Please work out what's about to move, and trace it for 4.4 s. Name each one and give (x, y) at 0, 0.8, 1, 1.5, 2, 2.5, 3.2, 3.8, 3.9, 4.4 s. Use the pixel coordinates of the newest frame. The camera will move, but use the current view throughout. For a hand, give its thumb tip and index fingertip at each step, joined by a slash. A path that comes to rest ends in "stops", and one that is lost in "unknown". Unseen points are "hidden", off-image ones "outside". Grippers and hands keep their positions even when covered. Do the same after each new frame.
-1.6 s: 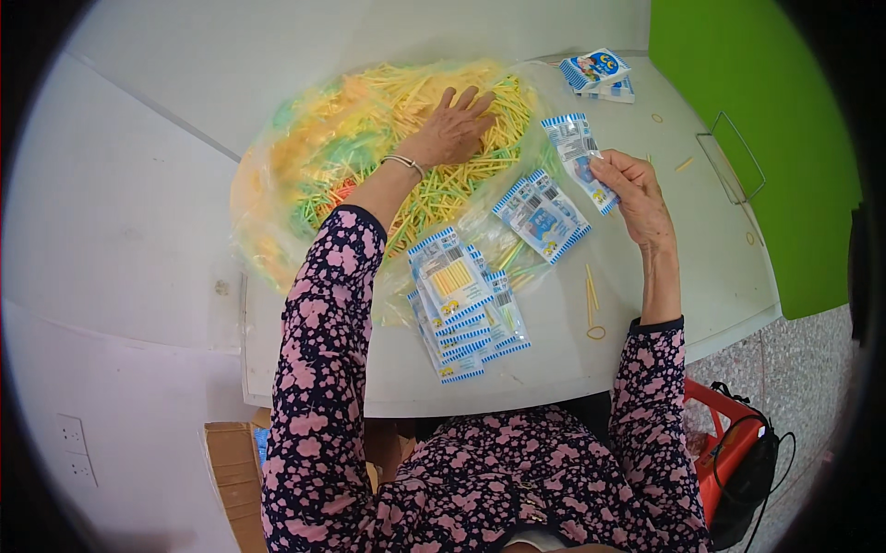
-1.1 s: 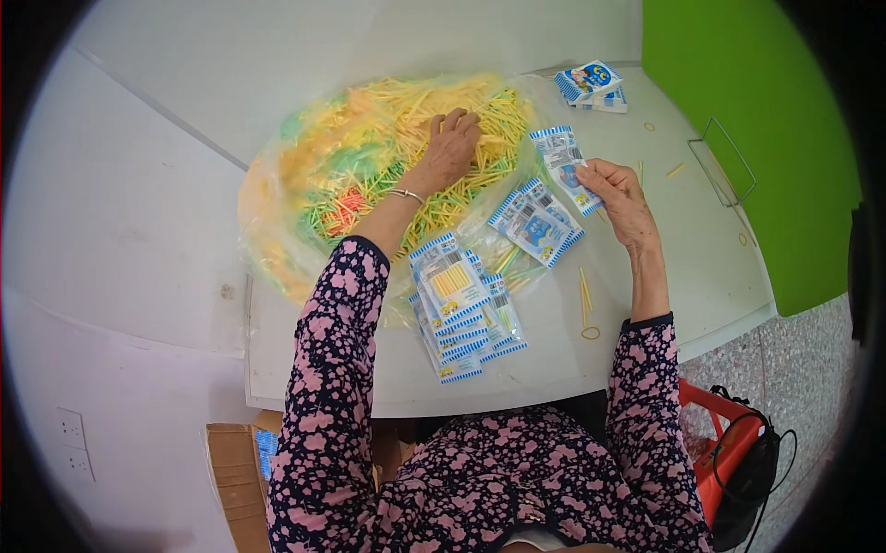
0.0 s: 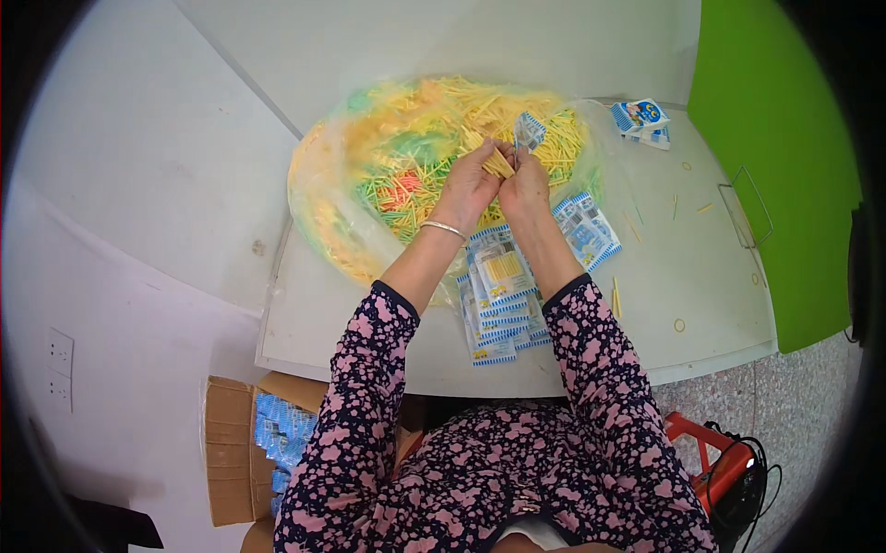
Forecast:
blue and white plastic packet: (527, 135) (534, 162) (530, 177) (524, 198) (532, 203) (526, 203) (561, 176) (571, 171) (567, 173) (550, 191)
bunch of yellow candy straws: (494, 158) (467, 139) (469, 137) (479, 130) (495, 144) (527, 203) (565, 187) (573, 182) (568, 184) (552, 199)
few yellow candy straws: hidden hidden hidden hidden hidden hidden hidden hidden (491, 163) (495, 139)
left hand: (486, 139)/(496, 141) (476, 145)/(485, 152) (473, 146)/(475, 151) (482, 110)/(510, 130) (505, 131)/(534, 150) (517, 160)/(525, 157) (480, 150)/(484, 143) (500, 197)/(497, 187) (500, 194)/(496, 187) (503, 132)/(502, 147)
right hand: (523, 146)/(512, 145) (545, 164)/(540, 171) (542, 176)/(538, 184) (537, 199)/(532, 206) (540, 203)/(533, 212) (543, 205)/(532, 203) (567, 192)/(555, 188) (574, 188)/(563, 182) (572, 188)/(561, 179) (558, 203)/(547, 199)

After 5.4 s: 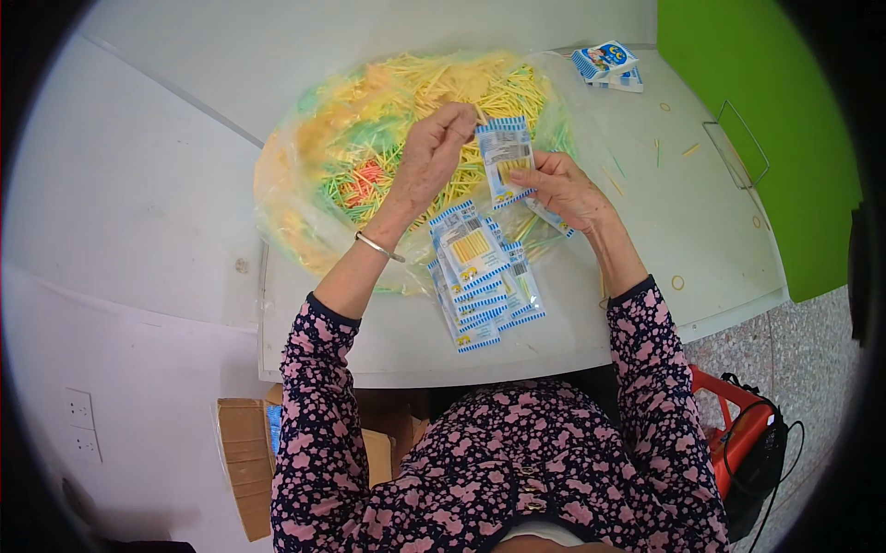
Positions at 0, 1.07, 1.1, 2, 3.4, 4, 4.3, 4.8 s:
blue and white plastic packet: (508, 162) (485, 179) (480, 180) (463, 250) hidden hidden hidden hidden
stack of filled blue and white packets: (469, 274) (469, 274) (469, 274) (474, 306) (486, 283) (496, 321) (486, 306) (484, 302)
blue and white plastic packet: (523, 286) (523, 286) (523, 286) (523, 286) (523, 286) (523, 286) (523, 286) (487, 254)
bunch of yellow candy straws: (512, 173) (489, 188) (484, 189) (471, 258) hidden hidden hidden hidden
left hand: (473, 117)/(484, 122) (486, 161)/(476, 130) (482, 166)/(472, 135) (464, 281)/(450, 266) (501, 322)/(461, 243) (505, 347)/(465, 279) (502, 334)/(462, 276) (503, 332)/(475, 286)
right hand: (511, 176)/(496, 166) (500, 174)/(492, 183) (502, 177)/(496, 187) (476, 266)/(501, 244) (489, 324)/(501, 243) (510, 356)/(487, 284) (505, 321)/(499, 256) (502, 260)/(504, 254)

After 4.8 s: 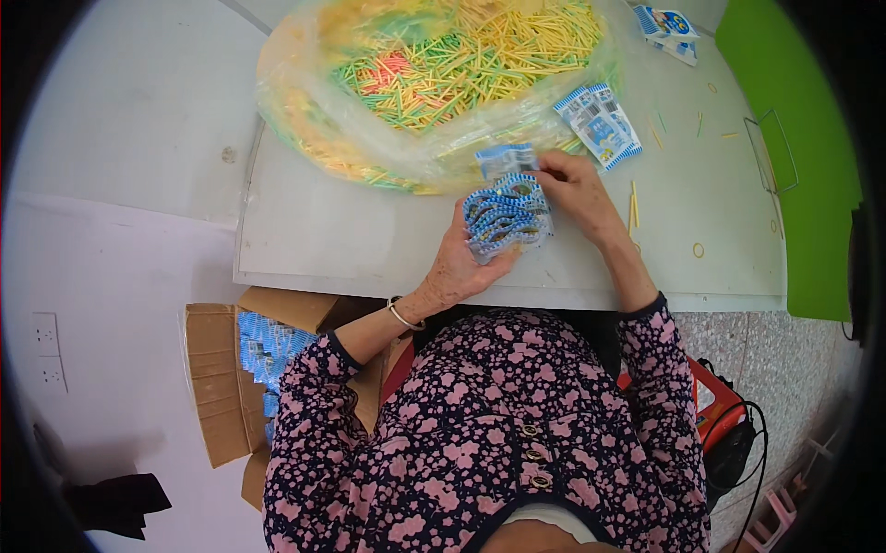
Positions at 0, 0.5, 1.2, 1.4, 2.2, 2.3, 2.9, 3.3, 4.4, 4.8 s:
stack of filled blue and white packets: (505, 217) (516, 202) (264, 408) (283, 432) (267, 390) (267, 385) (263, 380) (272, 373) hidden hidden
left hand: (516, 255)/(494, 199) (527, 247)/(468, 161) (286, 420)/(266, 399) (300, 440)/(282, 423) (283, 386)/(267, 389) (284, 385)/(265, 388) (276, 377)/(264, 384) (290, 371)/(264, 379) (249, 291)/(222, 268) (484, 224)/(490, 179)
right hand: (527, 178)/(528, 173) (555, 229)/(536, 198) (434, 222)/(425, 177) (431, 215)/(420, 177) (436, 208)/(428, 172) (402, 216)/(393, 179) (303, 403)/(289, 386) (298, 396)/(283, 371) (601, 113)/(616, 100) (598, 127)/(621, 116)

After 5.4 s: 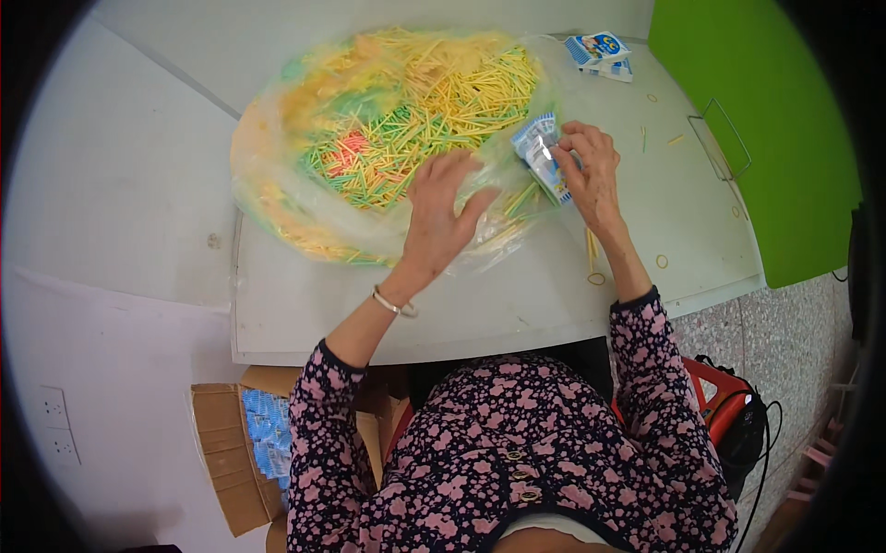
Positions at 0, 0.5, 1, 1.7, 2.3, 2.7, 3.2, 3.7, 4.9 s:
blue and white plastic packet: (547, 158) (500, 225) (494, 225) (562, 167) (557, 166) (552, 159) (442, 81) (418, 93) (448, 106)
bunch of yellow and green candy straws: hidden hidden hidden hidden hidden (432, 116) (418, 148) (419, 149) (402, 118)
left hand: (491, 198)/(481, 168) (485, 205)/(483, 201) (474, 191)/(475, 188) (458, 153)/(469, 130) (471, 155)/(473, 143) (429, 137)/(425, 127) (423, 137)/(435, 140) (429, 138)/(439, 141) (411, 104)/(412, 106)
right hand: (556, 154)/(564, 145) (503, 219)/(502, 214) (501, 214)/(504, 220) (575, 162)/(564, 174) (570, 162)/(559, 173) (562, 153)/(549, 163) (448, 88)/(439, 92) (421, 94)/(412, 101) (443, 109)/(425, 106)

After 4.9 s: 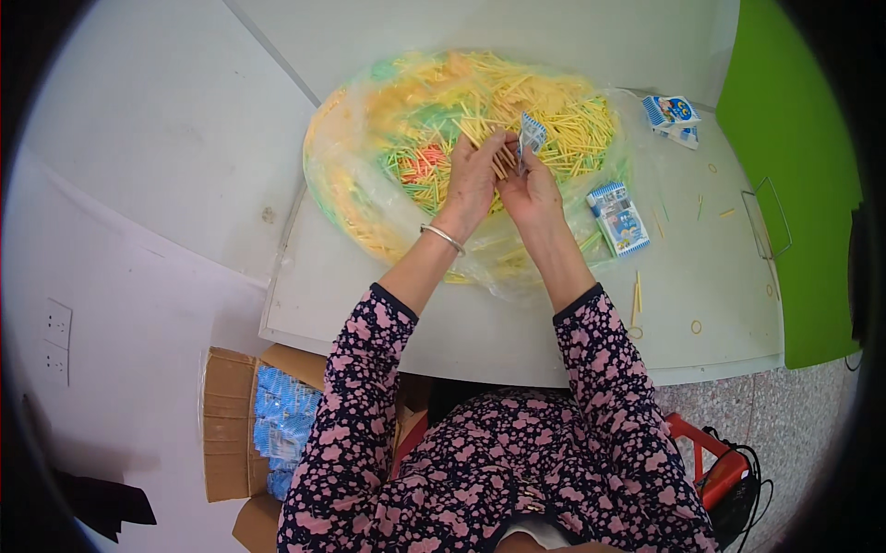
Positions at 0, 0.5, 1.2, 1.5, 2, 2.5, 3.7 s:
blue and white plastic packet: (530, 141) (517, 144) (524, 177) (526, 189) (529, 199) (530, 204) (523, 193)
bunch of yellow and green candy straws: (487, 142) (477, 140) (456, 113) (472, 120) (481, 136) (475, 154) (524, 199)
left hand: (499, 132)/(498, 133) (501, 139)/(496, 131) (451, 86)/(474, 101) (471, 91)/(506, 114) (487, 114)/(519, 134) (481, 130)/(514, 149) (499, 159)/(505, 151)
right hand: (524, 143)/(508, 136) (524, 143)/(513, 137) (534, 175)/(528, 183) (535, 188)/(524, 192) (537, 196)/(527, 201) (540, 201)/(534, 210) (535, 191)/(525, 187)

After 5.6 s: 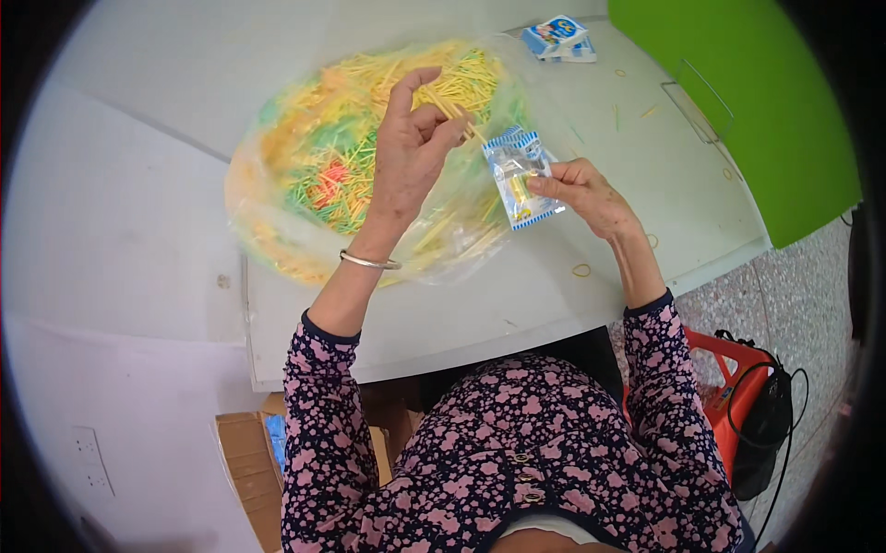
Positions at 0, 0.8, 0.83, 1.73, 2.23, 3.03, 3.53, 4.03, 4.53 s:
blue and white plastic packet: (523, 180) (497, 206) (498, 207) (483, 227) stops
blue and white plastic packet: (526, 159) (526, 159) (526, 159) (526, 157) (522, 156) (502, 182) (507, 155) (510, 153) (510, 146)
bunch of yellow and green candy straws: (521, 191) (491, 216) (493, 217) (483, 232) stops
left hand: (467, 129)/(450, 90) (477, 174)/(475, 162) (481, 176)/(477, 165) (480, 165)/(471, 143) (500, 140)/(489, 116) (486, 157)/(481, 151) (396, 134)/(393, 114) (405, 135)/(412, 124) (400, 138)/(401, 125)
right hand: (531, 185)/(521, 187) (499, 210)/(493, 213) (501, 212)/(495, 215) (555, 144)/(559, 144) (548, 139)/(545, 131) (505, 166)/(508, 172) (520, 145)/(525, 161) stops

